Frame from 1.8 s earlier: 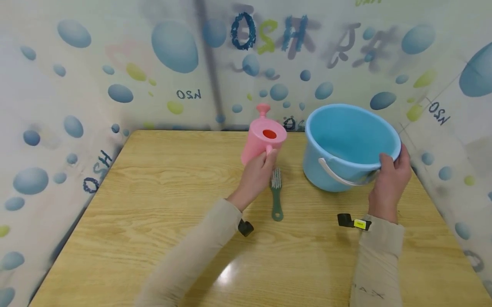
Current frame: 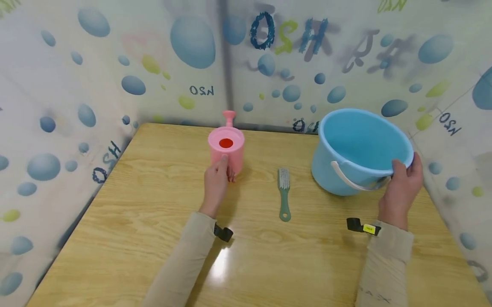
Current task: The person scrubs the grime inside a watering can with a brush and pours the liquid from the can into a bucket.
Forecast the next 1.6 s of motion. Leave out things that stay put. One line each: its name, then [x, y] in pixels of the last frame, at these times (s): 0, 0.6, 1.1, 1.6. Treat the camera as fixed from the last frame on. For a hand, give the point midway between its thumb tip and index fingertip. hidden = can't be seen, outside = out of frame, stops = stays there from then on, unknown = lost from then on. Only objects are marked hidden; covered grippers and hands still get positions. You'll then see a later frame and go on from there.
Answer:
pink watering can: [227, 148] [219, 155] [213, 155] hidden
left hand: [223, 165] [217, 170] [210, 170] unknown

